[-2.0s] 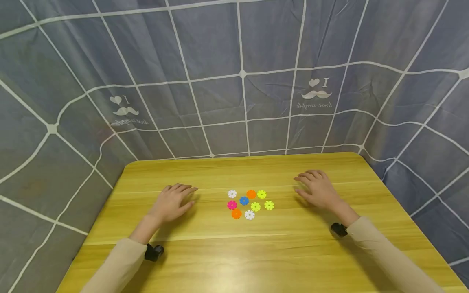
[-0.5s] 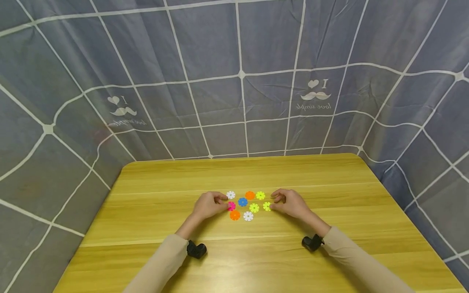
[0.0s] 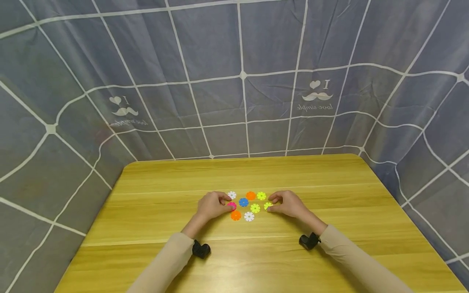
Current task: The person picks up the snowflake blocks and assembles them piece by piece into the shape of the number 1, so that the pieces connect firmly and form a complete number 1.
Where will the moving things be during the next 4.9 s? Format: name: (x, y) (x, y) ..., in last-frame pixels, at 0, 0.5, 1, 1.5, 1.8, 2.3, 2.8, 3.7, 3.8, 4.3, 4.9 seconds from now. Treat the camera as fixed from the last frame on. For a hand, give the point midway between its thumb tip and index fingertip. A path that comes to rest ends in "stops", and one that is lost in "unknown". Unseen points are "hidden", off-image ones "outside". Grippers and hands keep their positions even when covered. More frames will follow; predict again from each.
pink snowflake block: (232, 206) (230, 205) (229, 204) (226, 202) (224, 198) (225, 197) (228, 197) (234, 198) (235, 198) (239, 196) (241, 196)
yellow snowflake block: (268, 207) (268, 206) (269, 205) (268, 206) (268, 205) (266, 201) (263, 198) (255, 194) (255, 193) (251, 191) (250, 189)
left hand: (231, 205) (229, 206) (229, 205) (226, 204) (224, 200) (224, 196) (226, 198) (232, 199) (232, 199) (236, 198) (237, 196)
right hand: (266, 206) (266, 207) (267, 206) (267, 204) (266, 203) (264, 200) (261, 198) (255, 193) (254, 193) (252, 190) (250, 187)

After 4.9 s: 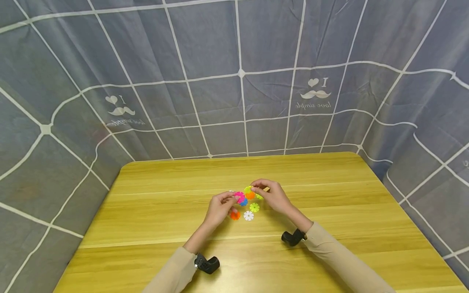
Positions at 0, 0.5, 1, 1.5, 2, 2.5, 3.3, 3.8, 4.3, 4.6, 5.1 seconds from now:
pink snowflake block: (240, 197) (240, 197) (240, 196) (241, 197) (243, 193) (242, 193) (239, 194) (238, 194) (234, 196) (230, 196) (228, 195)
yellow snowflake block: (248, 190) (248, 192) (248, 192) (248, 193) (249, 188) (248, 189) (245, 190) (245, 190) (243, 192) (239, 193) (236, 191)
right hand: (249, 188) (248, 190) (248, 191) (248, 193) (248, 188) (248, 188) (246, 189) (245, 189) (245, 190) (250, 191) (257, 193)

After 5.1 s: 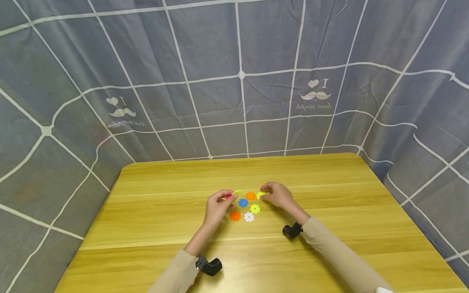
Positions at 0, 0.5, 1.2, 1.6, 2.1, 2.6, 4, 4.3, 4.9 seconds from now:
yellow snowflake block: (261, 195) (261, 196) (260, 197) (255, 192) (251, 189) (248, 188) (248, 189) (248, 184) (252, 190)
left hand: (234, 196) (235, 196) (235, 198) (236, 198) (237, 195) (238, 194) (241, 193) (240, 187) (245, 197)
right hand: (258, 194) (258, 197) (260, 196) (256, 191) (251, 187) (248, 187) (249, 191) (248, 186) (254, 191)

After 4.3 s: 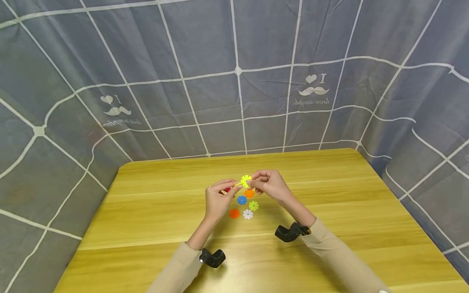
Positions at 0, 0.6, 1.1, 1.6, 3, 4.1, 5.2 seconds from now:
pink snowflake block: (227, 190) (233, 196) (234, 199) (229, 191) (230, 194) (229, 195) (231, 191)
yellow snowflake block: (238, 186) (243, 193) (244, 196) (240, 187) (240, 189) (237, 192) (238, 188)
yellow snowflake block: (246, 181) (250, 188) (251, 192) (248, 183) (247, 186) (244, 188) (245, 183)
left hand: (238, 186) (243, 195) (243, 197) (239, 188) (240, 191) (239, 191) (244, 185)
right hand: (246, 183) (252, 189) (253, 193) (248, 181) (247, 185) (244, 185) (249, 180)

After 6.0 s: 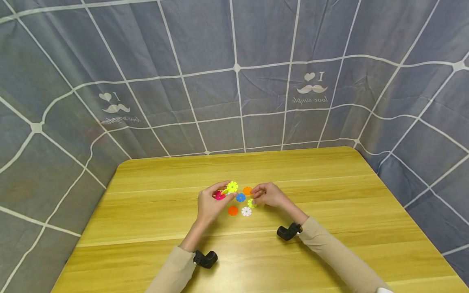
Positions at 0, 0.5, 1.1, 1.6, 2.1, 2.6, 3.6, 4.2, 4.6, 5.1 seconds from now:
yellow snowflake block: (251, 203) (251, 202) (253, 200) (250, 186) (248, 182) (243, 184) (244, 185) stops
right hand: (250, 199) (249, 203) (251, 199) (249, 186) (248, 181) (243, 182) stops

